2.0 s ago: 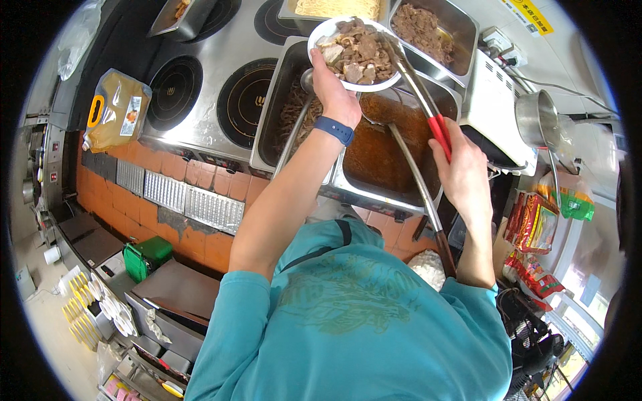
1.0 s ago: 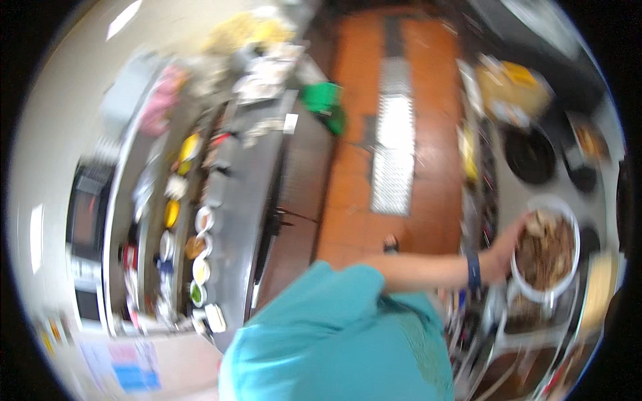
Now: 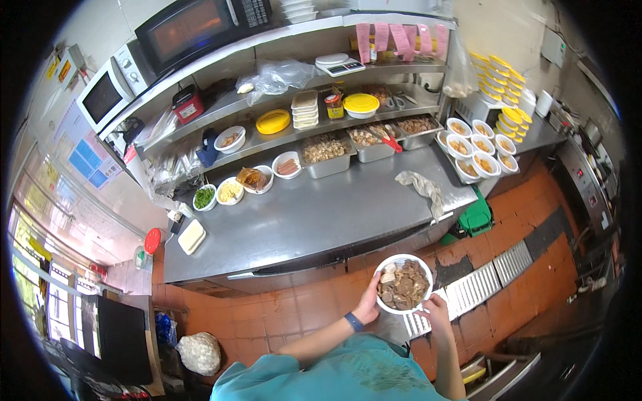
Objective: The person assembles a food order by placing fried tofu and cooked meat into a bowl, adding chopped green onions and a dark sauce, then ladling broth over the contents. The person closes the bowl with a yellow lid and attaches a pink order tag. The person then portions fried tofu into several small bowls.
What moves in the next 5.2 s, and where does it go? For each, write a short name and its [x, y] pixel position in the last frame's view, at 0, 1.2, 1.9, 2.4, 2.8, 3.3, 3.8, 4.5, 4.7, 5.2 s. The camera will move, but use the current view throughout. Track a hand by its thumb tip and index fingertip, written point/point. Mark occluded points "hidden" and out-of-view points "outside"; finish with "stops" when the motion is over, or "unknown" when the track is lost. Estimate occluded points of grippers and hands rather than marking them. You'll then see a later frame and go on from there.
white bowl of meat: [403, 284] [388, 206] [388, 206] [388, 206] [388, 206] [380, 208] [357, 213] [275, 222] [263, 224] [236, 229]
left hand: [379, 272]/[393, 273] [360, 229]/[362, 233] [369, 223]/[372, 227] [363, 228]/[367, 231] [364, 236]/[367, 239] [348, 265]/[350, 270] [330, 260]/[330, 263] [273, 246]/[275, 247] [260, 247]/[264, 248] [237, 254]/[241, 254]
right hand: [424, 301]/[423, 301] [398, 227]/[398, 229] [398, 238]/[397, 234] [405, 222]/[404, 224] [410, 218]/[408, 217] [397, 220]/[395, 215] [373, 225]/[377, 221] [306, 235]/[306, 231] [296, 234]/[295, 233] [257, 221]/[260, 222]

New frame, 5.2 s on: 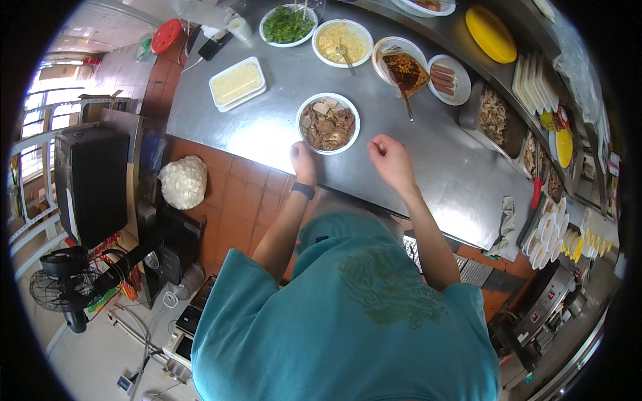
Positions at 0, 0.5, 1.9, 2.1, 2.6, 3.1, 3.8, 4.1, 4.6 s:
white bowl of meat: [328, 123] [321, 123] [300, 80] [299, 80] [297, 80] [296, 79] [295, 79] [292, 81] [285, 85]
small metal spoon: [346, 58] [346, 58] [348, 63] [347, 65] [337, 67] [348, 61] [332, 46] hidden hidden
left hand: [302, 142]/[308, 144] [294, 142]/[298, 140] [281, 93]/[285, 96] [281, 94]/[284, 95] [283, 94]/[284, 94] [283, 94]/[285, 94] [284, 93]/[285, 95] [286, 97]/[288, 98] [282, 101]/[285, 103]
right hand: [373, 145]/[375, 147] [353, 107]/[360, 107] [361, 76]/[361, 75] [361, 77]/[359, 76] [359, 83]/[360, 80] [364, 74]/[366, 74] [340, 53]/[349, 39] [312, 34]/[314, 18] [318, 31]/[321, 24]

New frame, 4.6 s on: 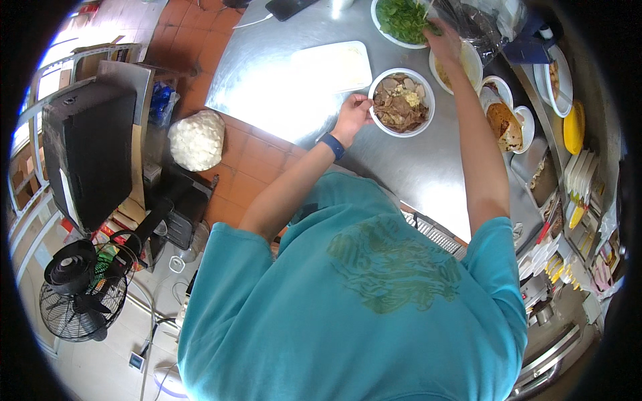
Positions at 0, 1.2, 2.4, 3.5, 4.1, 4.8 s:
bunch of chopped green herbs: [425, 26] [395, 109] stops
bunch of chopped green herbs: hidden hidden [416, 21] [402, 100] stops
left hand: [371, 100]/[371, 101] [370, 100]/[371, 100] [375, 99]/[388, 90] [374, 106]/[370, 107] [375, 110]/[372, 110] [379, 122]/[383, 125]
right hand: [424, 30]/[428, 22] [419, 111]/[417, 97] [413, 24]/[421, 14] [421, 108]/[421, 102] [390, 127]/[409, 125] [429, 45]/[432, 43]

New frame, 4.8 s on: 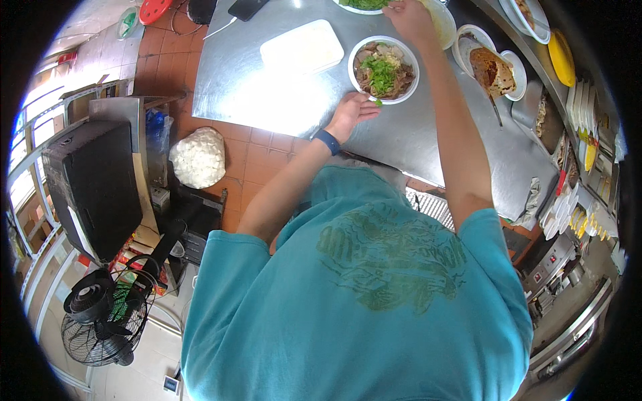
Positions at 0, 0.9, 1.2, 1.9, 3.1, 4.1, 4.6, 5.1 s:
white bowl of meat: [383, 70] [377, 69] [383, 71] [429, 91] [427, 89] [446, 88] stops
small metal sauce ladle: [495, 108] [495, 108] [498, 102] [507, 107] [504, 114] [530, 116] [511, 138] [493, 147]
left hand: [364, 94]/[370, 97] [359, 94]/[356, 95] [366, 91]/[362, 93] [404, 102]/[403, 99] [406, 103]/[403, 102] [428, 99]/[424, 99] stops
right hand: [390, 6]/[393, 4] [510, 129]/[494, 134] [495, 92]/[485, 104] [506, 115]/[506, 121] [499, 140]/[501, 131] [541, 125]/[529, 126] [518, 167]/[508, 166] [484, 183]/[488, 173]

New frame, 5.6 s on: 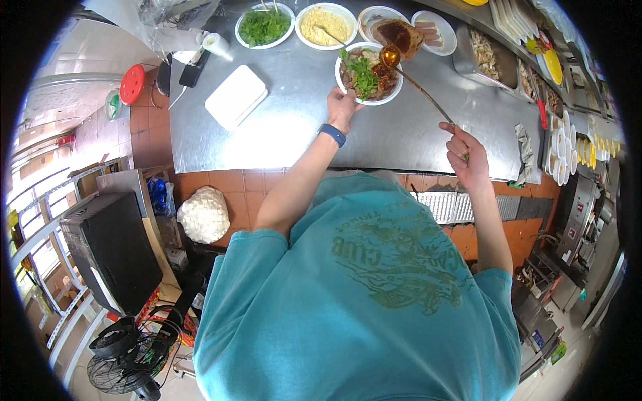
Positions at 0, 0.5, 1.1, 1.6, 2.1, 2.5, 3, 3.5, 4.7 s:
white bowl of meat: [368, 73] [363, 90] [390, 126] [411, 193] [416, 267] [401, 317] [365, 344] [350, 348] [337, 356]
small metal sauce ladle: [421, 91] [427, 66] [415, 63] [418, 63] hidden hidden hidden hidden hidden
large ladle with wooden handle: hidden hidden hidden hidden hidden [332, 391] [332, 391] [325, 394] outside
left hand: [353, 90]/[352, 91] [344, 107]/[341, 109] [363, 136]/[363, 135] [388, 179]/[391, 178] [411, 256]/[413, 256] [406, 309]/[407, 309] [378, 339]/[376, 337] [359, 345]/[358, 342] [348, 351]/[344, 349]
right hand: [459, 126]/[441, 123] [430, 82]/[429, 86] [432, 82]/[430, 80] [434, 171]/[438, 165] [427, 291]/[438, 288] [399, 353]/[406, 355] [276, 378]/[278, 375] [287, 383]/[289, 369] [279, 397]/[281, 389]

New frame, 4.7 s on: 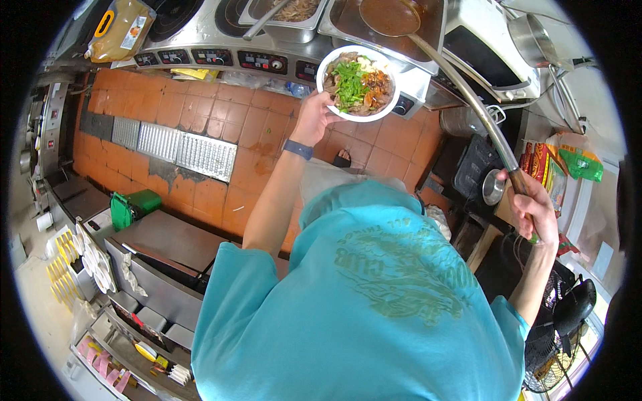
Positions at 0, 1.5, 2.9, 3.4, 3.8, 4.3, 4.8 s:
large ladle with wooden handle: [471, 98] [472, 139] [484, 117] [454, 63] [455, 75] [477, 115] [473, 129]
right hand: [516, 197]/[501, 174] [503, 247]/[497, 219] [509, 214]/[509, 187] [484, 129]/[487, 107] [490, 134]/[484, 119] [517, 206]/[507, 181] [507, 229]/[510, 198]

